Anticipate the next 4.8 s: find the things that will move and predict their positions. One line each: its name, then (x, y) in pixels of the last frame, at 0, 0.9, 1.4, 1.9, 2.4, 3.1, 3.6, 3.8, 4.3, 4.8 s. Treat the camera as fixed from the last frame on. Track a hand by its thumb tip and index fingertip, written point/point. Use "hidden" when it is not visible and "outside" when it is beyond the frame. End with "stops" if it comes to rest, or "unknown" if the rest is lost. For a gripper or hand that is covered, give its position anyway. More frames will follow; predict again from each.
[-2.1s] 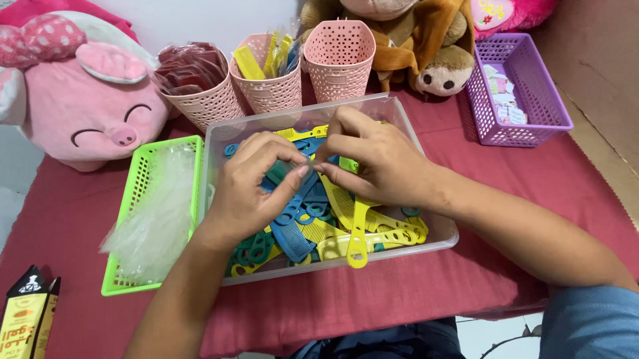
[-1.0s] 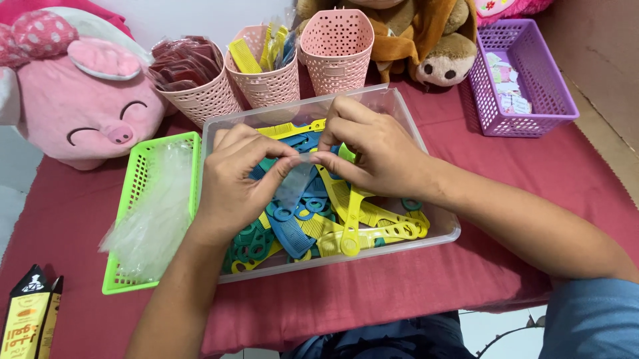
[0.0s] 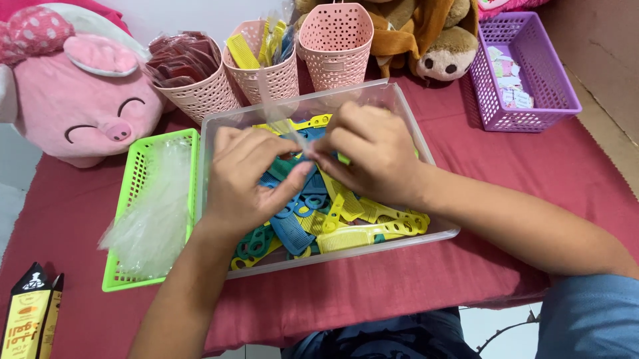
yellow plastic comb: (339, 199) (360, 200) (371, 205) (363, 202) (368, 200) (379, 194) (396, 140) (396, 118) (372, 117) (364, 125)
clear plastic sleeve: (278, 115) (301, 134) (312, 161) (294, 127) (278, 105) (304, 161) (298, 160) (300, 161) (298, 161) (296, 168)
left hand: (313, 161)/(302, 151) (303, 163)/(297, 164) (310, 163)/(308, 163) (309, 164)/(299, 166) (318, 172)/(298, 135) (302, 173)/(301, 149) (310, 170)/(294, 144) (314, 171)/(295, 145) (307, 171)/(292, 148) (315, 173)/(299, 151)
right hand: (313, 148)/(320, 150) (316, 142)/(321, 148) (315, 160)/(319, 166) (315, 159)/(323, 161) (318, 151)/(325, 153) (316, 147)/(321, 156) (384, 120)/(377, 132) (391, 102)/(399, 105) (361, 101)/(382, 108) (354, 110)/(382, 113)

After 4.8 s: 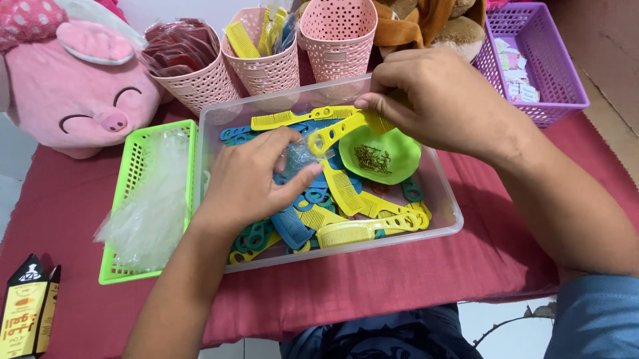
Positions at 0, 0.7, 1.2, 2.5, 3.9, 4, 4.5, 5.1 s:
yellow plastic comb: (367, 118) (327, 156) (303, 136) (295, 147) (296, 166) (296, 168) (297, 177) (335, 140)
clear plastic sleeve: (297, 162) (295, 172) (286, 153) (295, 145) (297, 162) (297, 163) (299, 171) (337, 124)
left hand: (316, 167)/(300, 143) (320, 174)/(305, 164) (308, 153)/(296, 147) (297, 141)/(292, 145) (308, 149)/(307, 141) (308, 149)/(307, 141) (308, 150)/(305, 138) (314, 163)/(311, 127)
right hand: (358, 101)/(387, 105) (339, 145)/(324, 134) (336, 111)/(333, 92) (319, 124)/(309, 116) (318, 148)/(307, 146) (315, 151)/(305, 150) (312, 156)/(313, 158) (362, 81)/(357, 60)

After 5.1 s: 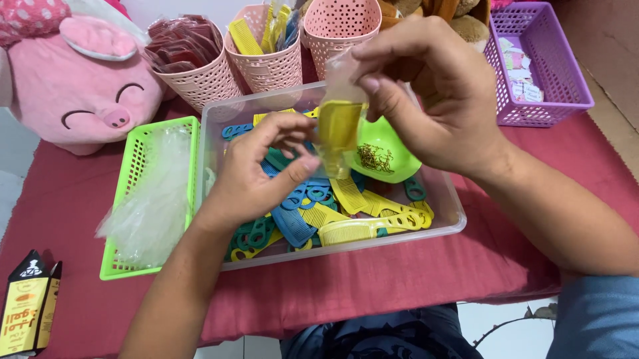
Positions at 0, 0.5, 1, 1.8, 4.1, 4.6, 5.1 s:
yellow plastic comb: (337, 138) (319, 151) (301, 149) (298, 151) hidden hidden (268, 161)
clear plastic sleeve: (339, 122) (320, 131) (295, 124) (295, 131) hidden hidden (259, 149)
small printed label card: hidden hidden hidden hidden (494, 47) (527, 29) outside
left hand: (316, 161)/(313, 125) (321, 176)/(317, 165) (314, 172)/(313, 165) (305, 146)/(307, 127) unknown
right hand: (365, 78)/(361, 57) (337, 110)/(346, 67) (317, 133)/(322, 135) (315, 141)/(322, 144) (498, 52)/(498, 55) (532, 31)/(538, 24) outside

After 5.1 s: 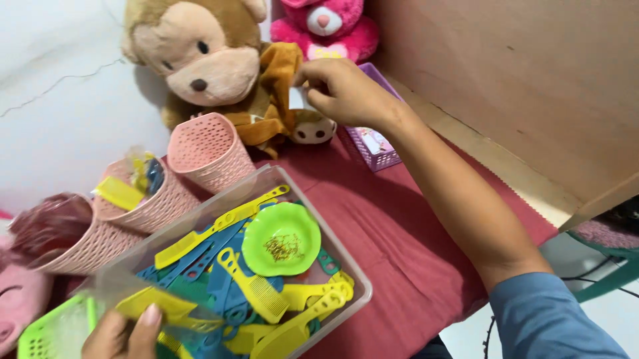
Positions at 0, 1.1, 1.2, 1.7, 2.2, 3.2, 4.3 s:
yellow plastic comb: (170, 311) (165, 293) (167, 293) (168, 287) (172, 285) (164, 286) (163, 288)
clear plastic sleeve: (155, 304) (170, 275) (172, 274) (171, 274) (175, 277) (166, 280) (166, 272)
small printed label card: (297, 98) (170, 217) (166, 217) (161, 234) (170, 244) (152, 267) (165, 190)
left hand: (153, 307)/(155, 298) (176, 288)/(173, 285) (178, 287)/(174, 286) (180, 282)/(182, 280) (185, 279)/(186, 273) (180, 277)/(181, 270) (177, 278)/(177, 271)
right hand: (314, 92)/(296, 91) (170, 216)/(146, 210) (165, 217)/(147, 208) (162, 229)/(150, 224) (169, 234)/(148, 224) (163, 252)/(123, 239) (173, 191)/(174, 174)

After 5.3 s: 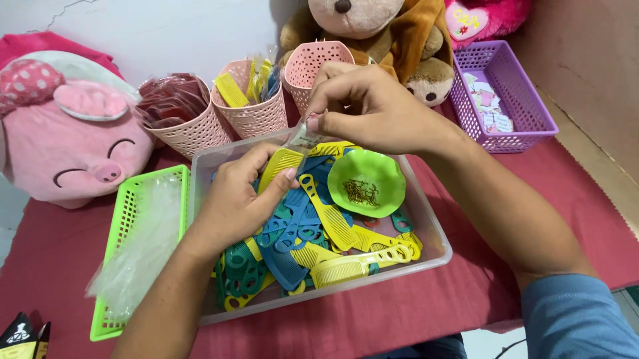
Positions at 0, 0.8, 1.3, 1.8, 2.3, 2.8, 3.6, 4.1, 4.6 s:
yellow plastic comb: (278, 172) (277, 171) (276, 171) (278, 174) (290, 209) (297, 217) (302, 225) (310, 216) (309, 214)
clear plastic sleeve: (283, 163) (281, 163) (280, 163) (281, 167) (291, 201) (296, 209) (301, 218) (310, 209) (309, 206)
small printed label card: (304, 137) (298, 131) (297, 136) (297, 140) (297, 150) (294, 164) (306, 178) stops
left hand: (292, 171)/(294, 167) (291, 170)/(292, 160) (291, 168)/(291, 162) (292, 171)/(293, 163) (308, 183)/(306, 172) (312, 185)/(314, 168) (307, 191)/(311, 179) (306, 193)/(314, 175) (310, 197)/(316, 185)
right hand: (307, 124)/(309, 131) (298, 139)/(300, 133) (303, 118)/(299, 144) (301, 123)/(302, 147) (296, 143)/(293, 141) (295, 146)/(296, 144) (305, 160)/(306, 160) (305, 161)/(306, 151) (307, 152)/(308, 154)

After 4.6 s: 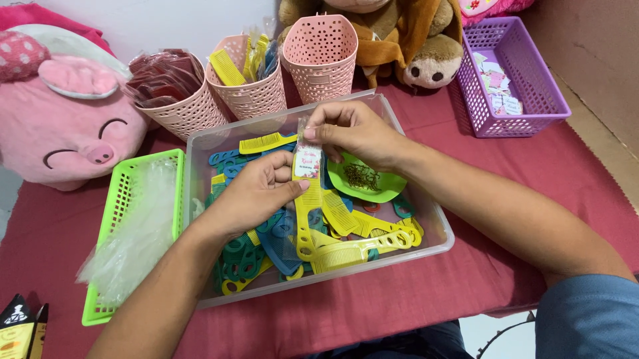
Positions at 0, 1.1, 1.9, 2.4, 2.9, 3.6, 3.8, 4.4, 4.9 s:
yellow plastic comb: (307, 199) (324, 175) (312, 193) (316, 201) (279, 217) (291, 183) (294, 187) hidden hidden
clear plastic sleeve: (307, 191) (323, 160) (307, 180) (314, 193) (284, 206) (301, 173) (305, 174) (308, 179) (310, 188)
small printed label card: (308, 162) (324, 161) (307, 174) (309, 180) (290, 193) (287, 191) (290, 193) hidden hidden
left hand: (308, 182)/(315, 169) (298, 170)/(311, 155) (297, 165)/(297, 164) (293, 156)/(298, 162) (300, 164)/(302, 172) (309, 184)/(299, 170) (308, 185)/(297, 181) (307, 189)/(296, 189) (314, 194)/(313, 196)
right hand: (305, 135)/(306, 137) (319, 128)/(321, 85) (301, 148)/(305, 150) (296, 151)/(300, 148) (302, 160)/(287, 141) (306, 160)/(298, 152) (315, 157)/(308, 161) (322, 187)/(320, 171) (322, 181)/(332, 180)

